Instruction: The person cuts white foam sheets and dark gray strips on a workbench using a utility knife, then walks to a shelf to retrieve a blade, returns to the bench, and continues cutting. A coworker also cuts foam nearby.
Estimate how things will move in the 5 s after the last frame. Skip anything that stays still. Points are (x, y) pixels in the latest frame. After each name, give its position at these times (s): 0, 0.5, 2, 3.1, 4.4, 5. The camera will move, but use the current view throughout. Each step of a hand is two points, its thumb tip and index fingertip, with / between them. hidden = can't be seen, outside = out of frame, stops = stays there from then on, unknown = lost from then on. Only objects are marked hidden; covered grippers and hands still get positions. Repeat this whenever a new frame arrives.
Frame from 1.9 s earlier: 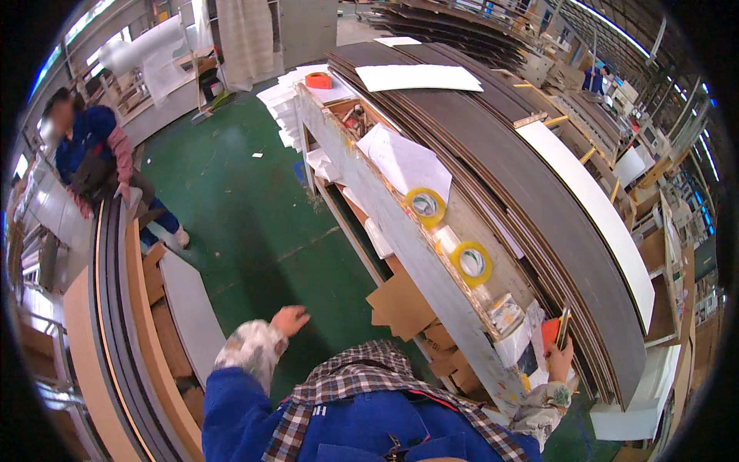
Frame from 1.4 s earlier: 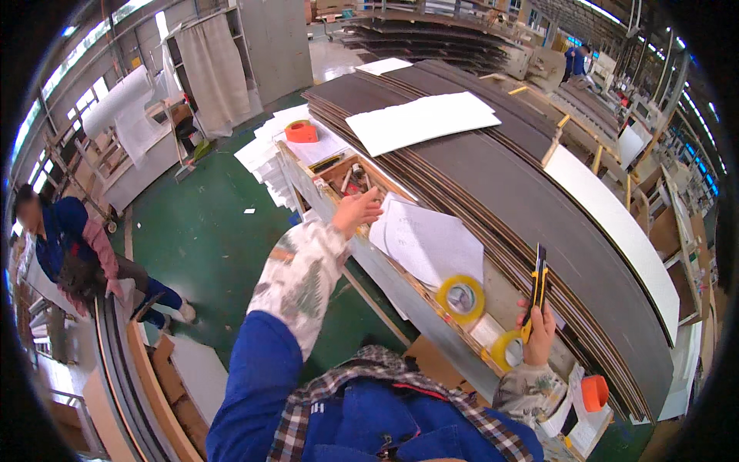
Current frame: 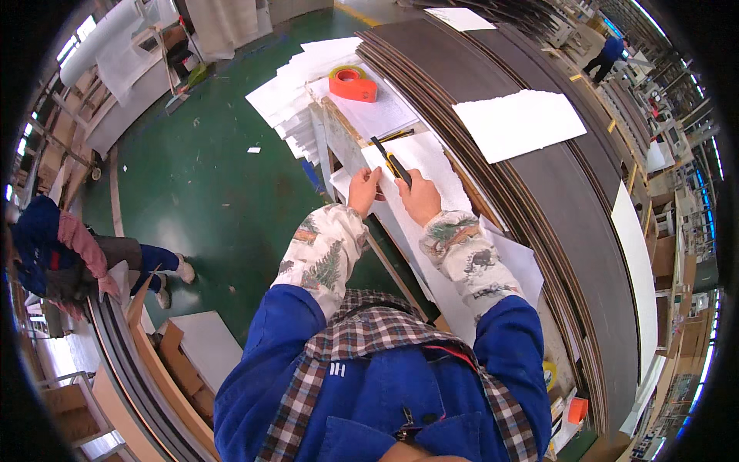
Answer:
yellow and black utility knife: (394, 165) (393, 163) (422, 233) (493, 366) (466, 226) (378, 135)
white foam sheet: (425, 191) (429, 194) (423, 204) (426, 211) (414, 198) (413, 173)
left hand: (375, 166)/(377, 174) (378, 172)/(380, 181) (392, 173)/(385, 174) (391, 174)/(384, 172) (378, 165)/(387, 167) (378, 181)/(384, 186)
right hand: (399, 180)/(408, 179) (395, 178)/(409, 178) (427, 253)/(437, 251) (490, 376)/(500, 364) (468, 251)/(477, 236) (382, 154)/(394, 150)

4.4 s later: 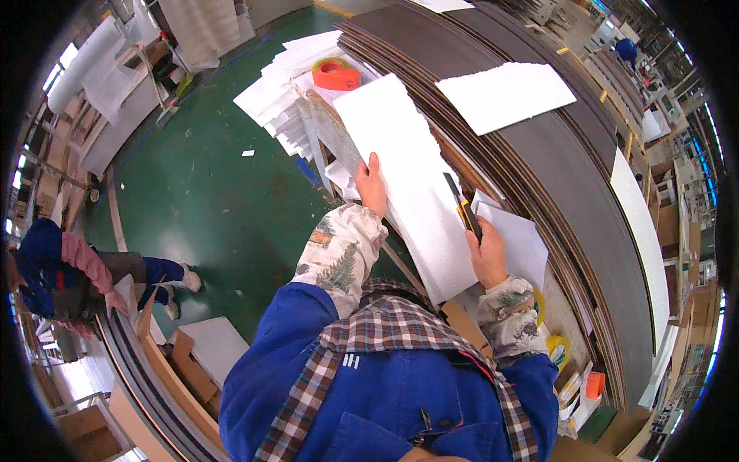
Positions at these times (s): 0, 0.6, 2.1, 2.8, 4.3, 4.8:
yellow and black utility knife: (464, 209) (365, 125) (433, 234) (460, 276) (373, 127) (371, 129)
white foam sheet: (410, 185) (405, 159) (407, 187) (408, 185) (394, 186) (393, 186)
left hand: (369, 155)/(379, 157) (371, 171)/(378, 176) (364, 162)/(367, 167) (391, 166)/(375, 158) (389, 185)/(386, 185) (384, 177)/(383, 179)
right hand: (469, 234)/(477, 219) (372, 144)/(383, 139) (440, 253)/(448, 244) (467, 297)/(476, 287) (379, 140)/(388, 137) (375, 143)/(385, 142)

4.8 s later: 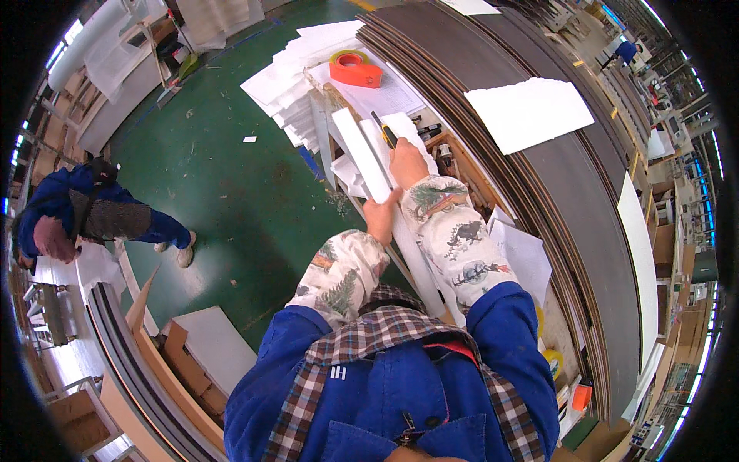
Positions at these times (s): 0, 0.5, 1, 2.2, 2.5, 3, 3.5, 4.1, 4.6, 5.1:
yellow and black utility knife: (387, 134) (397, 155) (430, 222) (449, 271) (458, 311) (453, 289) (486, 299) (435, 212) (437, 224) (432, 228)
white foam sheet: (405, 199) (407, 204) (416, 193) (407, 190) (416, 196) (422, 195) (412, 185) (408, 187) (398, 186) (394, 169)
left hand: (397, 190)/(395, 190) (393, 179)/(390, 177) (390, 177)/(386, 173) (392, 156)/(381, 151) (392, 157)/(382, 150) (426, 208)/(414, 195) (416, 208)/(406, 197) (393, 199)/(407, 198) (383, 182)/(407, 182) (371, 180)/(408, 176)
right hand: (390, 151)/(400, 150) (402, 175)/(411, 172) (435, 246)/(444, 233) (452, 295)/(462, 281) (460, 336)/(470, 317) (454, 317)/(465, 301) (479, 320)/(489, 306) (430, 237)/(437, 224) (440, 247)/(446, 230) (436, 249)/(442, 232)

